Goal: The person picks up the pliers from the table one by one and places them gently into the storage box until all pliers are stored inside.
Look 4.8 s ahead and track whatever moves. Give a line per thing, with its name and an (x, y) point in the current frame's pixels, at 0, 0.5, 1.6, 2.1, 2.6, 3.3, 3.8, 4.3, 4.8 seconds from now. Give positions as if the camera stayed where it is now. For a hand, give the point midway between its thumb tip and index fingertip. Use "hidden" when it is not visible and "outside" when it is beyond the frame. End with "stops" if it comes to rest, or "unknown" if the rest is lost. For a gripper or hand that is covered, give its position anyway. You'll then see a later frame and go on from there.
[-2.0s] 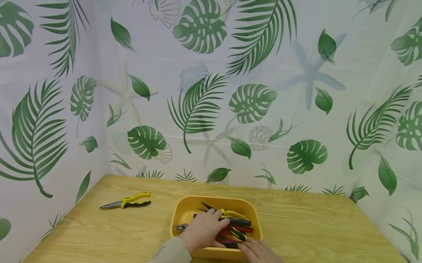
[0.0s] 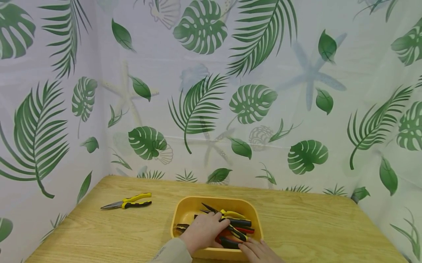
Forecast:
left hand: (232, 228) (232, 228) (231, 224) (227, 217) (221, 214) (212, 212) (207, 210) (202, 207) (195, 205)

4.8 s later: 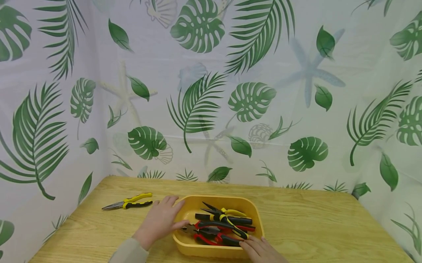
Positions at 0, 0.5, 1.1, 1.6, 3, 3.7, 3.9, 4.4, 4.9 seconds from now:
left hand: (196, 204) (192, 205) (188, 204) (185, 203) (174, 202) (169, 201) (167, 201) (166, 198) (166, 197)

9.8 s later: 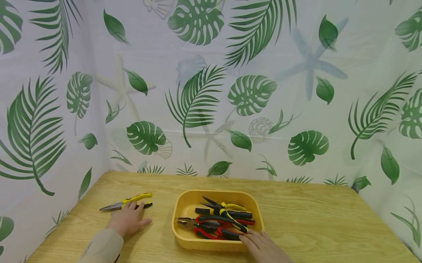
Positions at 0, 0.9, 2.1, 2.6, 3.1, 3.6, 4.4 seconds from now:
yellow and black needle-nose pliers: (127, 204) (126, 208) (125, 214) stops
left hand: (160, 205) (160, 211) (160, 218) (158, 221) (159, 221) (157, 217) (160, 208)

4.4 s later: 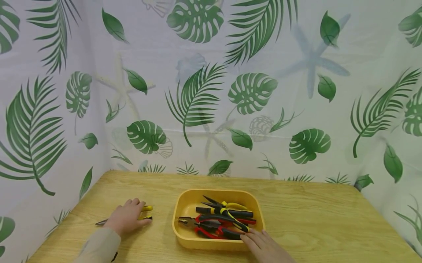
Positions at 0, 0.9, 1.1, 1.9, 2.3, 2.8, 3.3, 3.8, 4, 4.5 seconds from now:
yellow and black needle-nose pliers: (125, 217) (125, 217) (125, 217) (127, 217) (130, 215) (130, 213) (127, 210) (127, 207) (130, 205) (137, 204)
left hand: (161, 208) (161, 209) (160, 209) (161, 210) (165, 210) (166, 208) (164, 204) (164, 202) (166, 200) (174, 201)

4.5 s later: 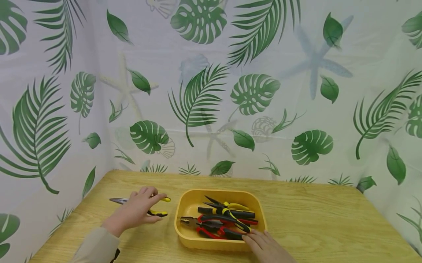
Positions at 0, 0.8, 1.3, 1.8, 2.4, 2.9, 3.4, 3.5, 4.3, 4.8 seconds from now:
yellow and black needle-nose pliers: (140, 204) (153, 204) (161, 205) (169, 207) (177, 210) (181, 211) (187, 213) (189, 213) (198, 215) (206, 216)
left hand: (176, 201) (187, 202) (194, 204) (202, 208) (208, 212) (212, 214) (218, 216) (220, 216) (229, 217) (236, 218)

